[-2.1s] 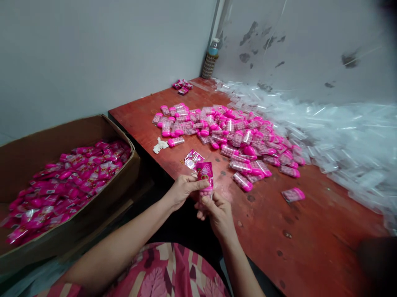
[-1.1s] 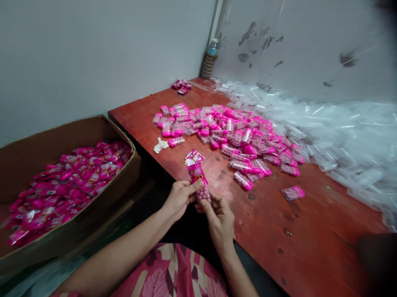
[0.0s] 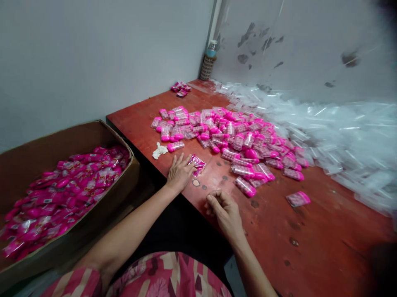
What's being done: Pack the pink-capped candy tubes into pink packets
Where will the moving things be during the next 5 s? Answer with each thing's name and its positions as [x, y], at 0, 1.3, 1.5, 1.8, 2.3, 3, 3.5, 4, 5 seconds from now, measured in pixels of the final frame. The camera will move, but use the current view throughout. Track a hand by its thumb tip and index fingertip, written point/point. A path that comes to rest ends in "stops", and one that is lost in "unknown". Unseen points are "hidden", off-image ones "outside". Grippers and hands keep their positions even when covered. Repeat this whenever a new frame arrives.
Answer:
pink-capped candy tube: [246, 186] [234, 187] [233, 188] [229, 187] [207, 199] [209, 197] [213, 203] [213, 200] [213, 198]
pink printed packet: [197, 165] [198, 181] [199, 180] [196, 180] [199, 179] [199, 178] [199, 182] [203, 180] [210, 181]
left hand: [196, 169]/[200, 164] [197, 178]/[198, 180] [198, 176]/[198, 179] [195, 175]/[195, 178] [196, 174]/[197, 179] [195, 175]/[197, 180] [197, 179]/[197, 181] [202, 179]/[202, 182] [216, 190]/[214, 195]
right hand: [209, 196]/[209, 200] [248, 200]/[238, 187] [242, 193]/[248, 187] [227, 189]/[229, 195] [205, 204]/[205, 207] [206, 202]/[207, 207] [210, 209]/[211, 210] stops

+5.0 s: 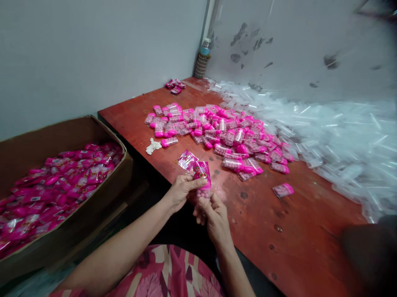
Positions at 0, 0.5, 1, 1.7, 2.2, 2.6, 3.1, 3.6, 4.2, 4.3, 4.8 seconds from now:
pink printed packet: [202, 173] [203, 178] [199, 182] hidden hidden hidden hidden hidden hidden hidden hidden
pink-capped candy tube: [283, 190] [283, 190] [283, 190] [283, 190] [283, 190] [283, 190] [283, 190] [278, 188] [208, 190] stops
pink printed packet: hidden hidden hidden [188, 160] [188, 160] [190, 159] [213, 180] [206, 177] [202, 171] [201, 171] [207, 172]
left hand: [207, 181]/[205, 186] [207, 188]/[207, 194] [204, 193]/[205, 195] [198, 205]/[195, 208] [181, 163]/[179, 153] [189, 164]/[192, 159] [212, 182]/[212, 183] [204, 175]/[202, 175] [200, 169]/[197, 172] [200, 168]/[197, 172] [209, 177]/[208, 176]
right hand: [201, 197]/[200, 200] [203, 198]/[204, 197] [205, 196]/[212, 188] [171, 214]/[182, 186] [197, 183]/[197, 173] [201, 177]/[202, 169] [215, 178]/[216, 170] [277, 183]/[282, 192] [207, 193]/[210, 191] stops

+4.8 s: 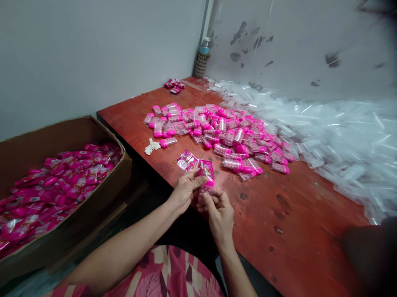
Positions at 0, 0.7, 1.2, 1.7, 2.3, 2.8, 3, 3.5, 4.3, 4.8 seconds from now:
pink-capped candy tube: [207, 191] [207, 190] [191, 181] hidden hidden hidden hidden hidden hidden hidden
pink printed packet: [205, 172] [207, 176] [189, 176] hidden hidden hidden hidden hidden hidden hidden
pink-capped candy tube: [233, 164] [233, 164] [233, 164] [233, 164] [233, 164] [233, 164] [229, 166] [221, 172] [211, 179] [205, 183]
pink printed packet: hidden [186, 160] [186, 160] [188, 161] [199, 168] [195, 181] [195, 177] [189, 172] [184, 170] [176, 168]
left hand: [208, 178]/[207, 176] [212, 187]/[209, 195] [192, 189]/[195, 195] [185, 165]/[185, 157] [193, 178]/[197, 167] [198, 183]/[197, 187] [194, 178]/[194, 181] [188, 173]/[189, 174] [182, 172]/[184, 173] [174, 170]/[176, 170]
right hand: [206, 194]/[208, 193] [211, 193]/[210, 195] [194, 191]/[199, 186] [197, 188]/[198, 189] [199, 171]/[203, 166] [220, 164]/[221, 166] [226, 160]/[233, 158] [216, 180]/[219, 166] [202, 180]/[203, 174] [211, 182]/[213, 178]

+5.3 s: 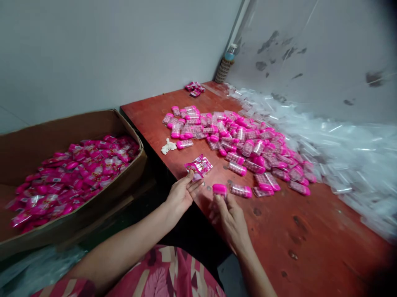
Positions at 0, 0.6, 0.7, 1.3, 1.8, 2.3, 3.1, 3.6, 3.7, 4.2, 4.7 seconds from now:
pink-capped candy tube: [219, 196] [223, 197] [233, 192] [231, 197] [217, 204] [219, 200] [213, 196] hidden hidden hidden hidden
pink printed packet: [194, 172] [202, 178] [210, 183] [205, 183] [212, 184] [217, 184] [212, 189] hidden hidden hidden hidden
pink printed packet: hidden hidden hidden hidden hidden hidden [203, 166] [203, 166] [203, 165] [207, 164] [209, 191]
left hand: [193, 173]/[194, 173] [202, 177]/[203, 179] [208, 184]/[210, 186] [206, 180]/[205, 183] [212, 183]/[210, 190] [222, 194]/[220, 199] [218, 203]/[219, 209] [193, 165]/[192, 153] [202, 169]/[203, 159] [206, 171]/[209, 170] [208, 191]/[208, 195]
right hand: [218, 195]/[215, 199] [221, 196]/[215, 196] [224, 193]/[223, 191] [227, 199]/[225, 193] [213, 206]/[210, 205] [214, 206]/[211, 208] [216, 204]/[218, 201] [216, 195]/[213, 198] [214, 195]/[212, 198] [217, 182]/[219, 177] [216, 188]/[217, 183]

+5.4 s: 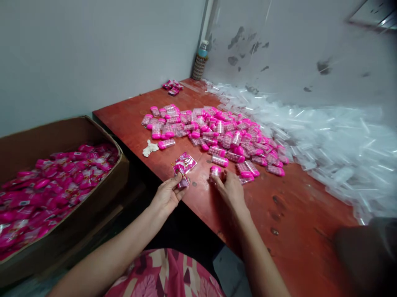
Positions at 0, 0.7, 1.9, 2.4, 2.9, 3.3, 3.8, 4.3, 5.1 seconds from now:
pink-capped candy tube: [215, 174] [189, 193] [193, 186] [130, 162] hidden hidden hidden hidden hidden
pink printed packet: [181, 176] [182, 175] [192, 180] [125, 159] hidden hidden hidden hidden hidden
pink-capped candy tube: hidden [244, 172] [244, 172] [244, 172] [244, 172] [244, 172] [233, 171] [224, 171] [192, 192]
pink printed packet: hidden hidden hidden [184, 164] [188, 162] [200, 169] [199, 184] [187, 178] [186, 174]
left hand: [180, 174]/[182, 176] [183, 171]/[183, 178] [195, 190]/[195, 197] [135, 171]/[146, 167] [186, 167]/[187, 163] [196, 178]/[195, 167] [200, 184]/[199, 188] [186, 176]/[187, 178] [184, 172]/[183, 175]
right hand: [217, 174]/[222, 172] [190, 194]/[190, 195] [194, 195]/[200, 190] [188, 191]/[193, 187] [196, 187]/[196, 189] [203, 170]/[206, 166] [237, 172]/[230, 165] [228, 175]/[227, 168] [191, 194]/[193, 194]

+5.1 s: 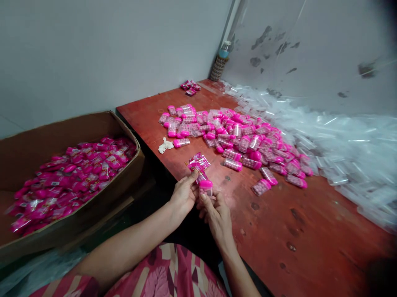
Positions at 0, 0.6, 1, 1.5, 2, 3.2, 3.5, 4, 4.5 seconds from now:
pink-capped candy tube: [205, 192] [207, 188] [206, 189] [205, 186] [210, 192] [200, 191] [196, 189] [193, 183] hidden
pink printed packet: [200, 173] [202, 173] [202, 171] [201, 170] [207, 174] [195, 175] [191, 173] [190, 178] hidden
left hand: [198, 171]/[197, 175] [207, 177]/[205, 183] [209, 179]/[208, 183] [211, 180]/[209, 184] [213, 186]/[212, 193] [201, 183]/[200, 190] [196, 182]/[199, 188] [191, 185]/[193, 188] [199, 167]/[200, 159]

